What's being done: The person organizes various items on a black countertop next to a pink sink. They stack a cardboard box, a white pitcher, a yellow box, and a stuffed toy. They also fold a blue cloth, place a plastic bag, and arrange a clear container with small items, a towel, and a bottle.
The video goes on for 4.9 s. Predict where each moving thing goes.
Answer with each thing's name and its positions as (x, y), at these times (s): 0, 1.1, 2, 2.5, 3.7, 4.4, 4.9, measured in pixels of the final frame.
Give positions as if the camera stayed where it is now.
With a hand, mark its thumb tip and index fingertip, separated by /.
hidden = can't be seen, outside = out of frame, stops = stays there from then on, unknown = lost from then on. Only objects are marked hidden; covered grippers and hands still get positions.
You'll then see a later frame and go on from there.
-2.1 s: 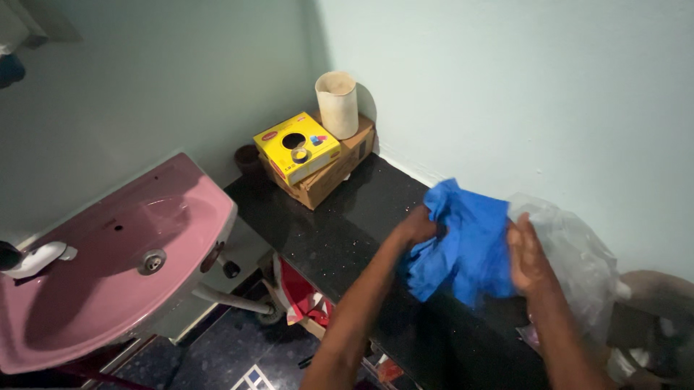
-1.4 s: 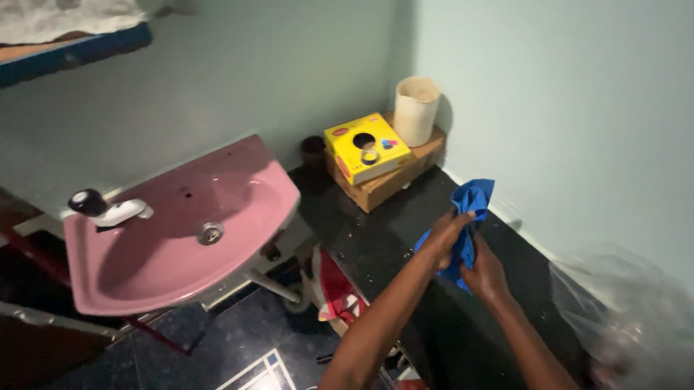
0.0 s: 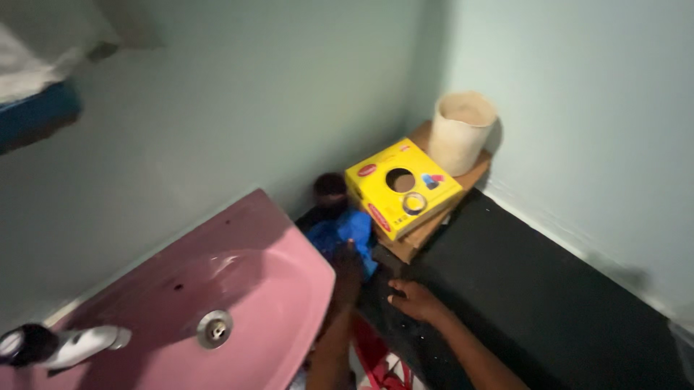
blue cloth bag: (345, 238) (355, 259) stops
furry brown earmuffs: outside outside outside outside outside outside (619, 219)
left hand: (359, 257)/(359, 238) outside/(595, 343) outside outside outside (648, 325)/(647, 303) (492, 235)/(486, 212)
right hand: (392, 298)/(394, 282) (595, 381)/(592, 360) outside outside outside outside outside/(685, 248)

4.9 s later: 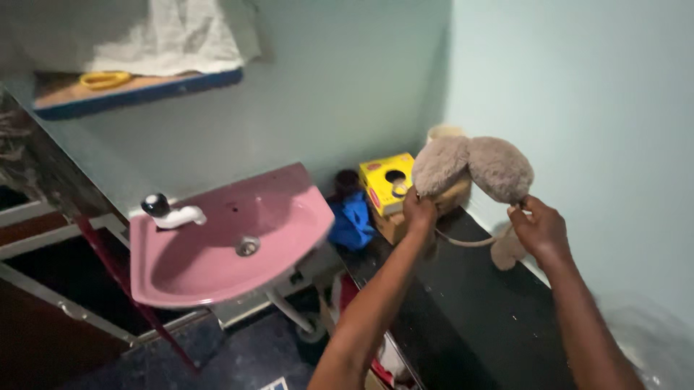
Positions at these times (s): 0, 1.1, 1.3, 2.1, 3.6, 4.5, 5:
furry brown earmuffs: (472, 173) (383, 174) (391, 170) (415, 145) (412, 172) stops
left hand: (427, 195)/(426, 182) (351, 192)/(350, 181) (360, 185)/(356, 172) (390, 147)/(388, 142) (472, 185)/(465, 152) (618, 347)/(630, 312) outside/(661, 379)
right hand: (510, 210)/(515, 203) (409, 206)/(421, 199) (415, 202)/(427, 188) (424, 174)/(440, 169) (482, 213)/(495, 207) (614, 354)/(625, 355) outside

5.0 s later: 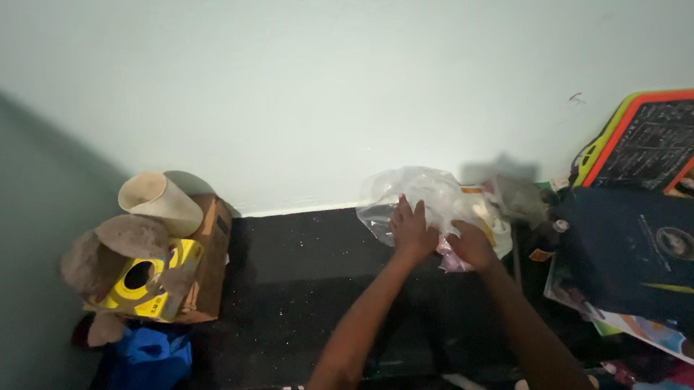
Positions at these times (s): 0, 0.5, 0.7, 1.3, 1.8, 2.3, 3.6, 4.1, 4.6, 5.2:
clear plastic bag with onions: (425, 211) (425, 211) (425, 211) (432, 204) (436, 195) (439, 203) (409, 224) (386, 232) (366, 250) (372, 202)
left hand: (434, 230)/(419, 200) (427, 234)/(415, 204) (425, 232)/(412, 204) (424, 216)/(404, 189) (431, 189)/(425, 157) (432, 206)/(407, 187) (407, 157)/(412, 155) (392, 185)/(366, 136) (368, 229)/(340, 210) (317, 148)/(322, 163)
right hand: (449, 235)/(454, 221) (448, 254)/(450, 237) (453, 246)/(457, 230) (452, 230)/(474, 202) (442, 235)/(458, 214) (441, 248)/(449, 220) (418, 208)/(425, 190) (409, 155)/(401, 157) (387, 169)/(397, 156) (421, 118)/(415, 104)

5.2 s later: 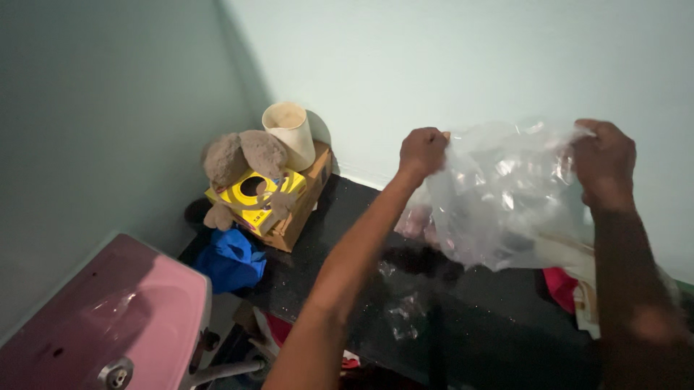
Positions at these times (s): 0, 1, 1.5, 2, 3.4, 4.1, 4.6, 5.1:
clear plastic bag with onions: (499, 200) (430, 201) (432, 194) (436, 203) (435, 221) (415, 214) (431, 221) (454, 226)
left hand: (448, 134)/(444, 151) (429, 192)/(404, 147) (418, 224)/(407, 165) (419, 232)/(404, 174) (460, 213)/(472, 198) (403, 231)/(416, 202) (389, 233)/(397, 215) (399, 230)/(405, 215)
right hand: (580, 143)/(579, 127) (433, 187)/(447, 177) (418, 210)/(452, 171) (455, 225)/(463, 204) (459, 214)/(466, 211) (422, 221)/(424, 223) (410, 241)/(424, 236) (469, 263)/(466, 253)

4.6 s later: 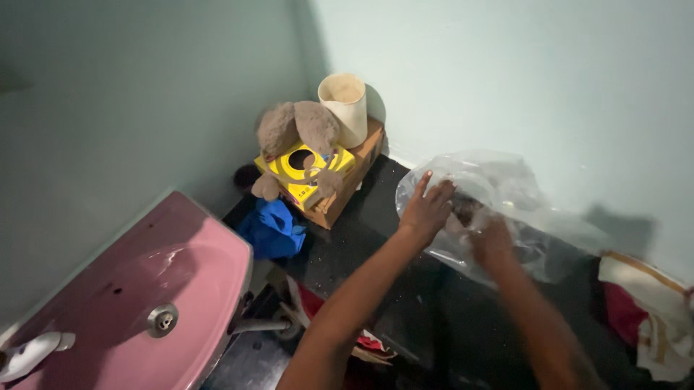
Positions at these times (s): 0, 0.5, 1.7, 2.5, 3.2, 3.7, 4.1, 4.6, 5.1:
clear plastic bag with onions: (483, 214) (511, 223) (537, 213) (490, 189) (478, 191) (460, 208) (458, 204) (477, 214) (475, 224)
left hand: (435, 221)/(446, 203) (447, 220)/(455, 204) (431, 196)/(412, 155) (495, 212)/(495, 212) (470, 233)/(511, 202) (453, 220)/(449, 196) (450, 203)/(443, 197) (477, 212)/(477, 171) (468, 247)/(473, 216)
right hand: (455, 232)/(470, 228) (519, 264)/(516, 254) outside (455, 241)/(471, 210) (480, 211)/(480, 214) (461, 219)/(475, 200) (451, 250)/(452, 199) (469, 223)/(475, 224) (472, 232)/(488, 217)

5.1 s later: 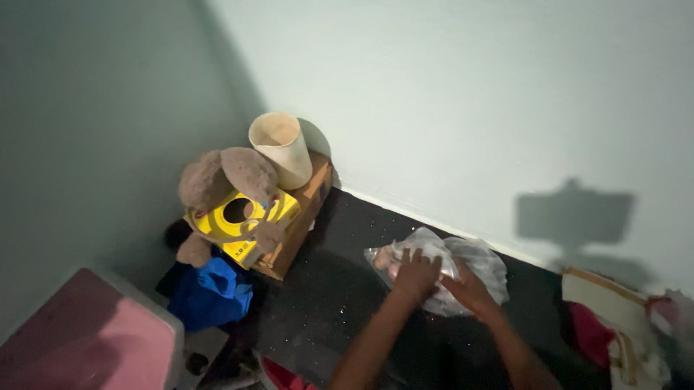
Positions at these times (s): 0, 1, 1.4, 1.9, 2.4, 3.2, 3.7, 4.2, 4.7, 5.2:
clear plastic bag with onions: (442, 271) (451, 274) (445, 274) (440, 269) (378, 228) (351, 208) (344, 226) stops
left hand: (438, 293)/(441, 259) (443, 270)/(419, 230) (439, 268)/(407, 243) (426, 267)/(401, 256) (356, 235)/(340, 242) (341, 243)/(343, 216) (390, 255)/(384, 225) (504, 303)/(498, 265) (574, 344)/(581, 305) (592, 357)/(606, 328)
right hand: (441, 276)/(456, 257) (455, 274)/(448, 266) (455, 280)/(501, 246) (459, 273)/(504, 278) (358, 260)/(389, 226) (363, 232)/(363, 206) (423, 270)/(435, 245) (502, 299)/(520, 277) (581, 344)/(607, 324) (616, 367)/(636, 347)

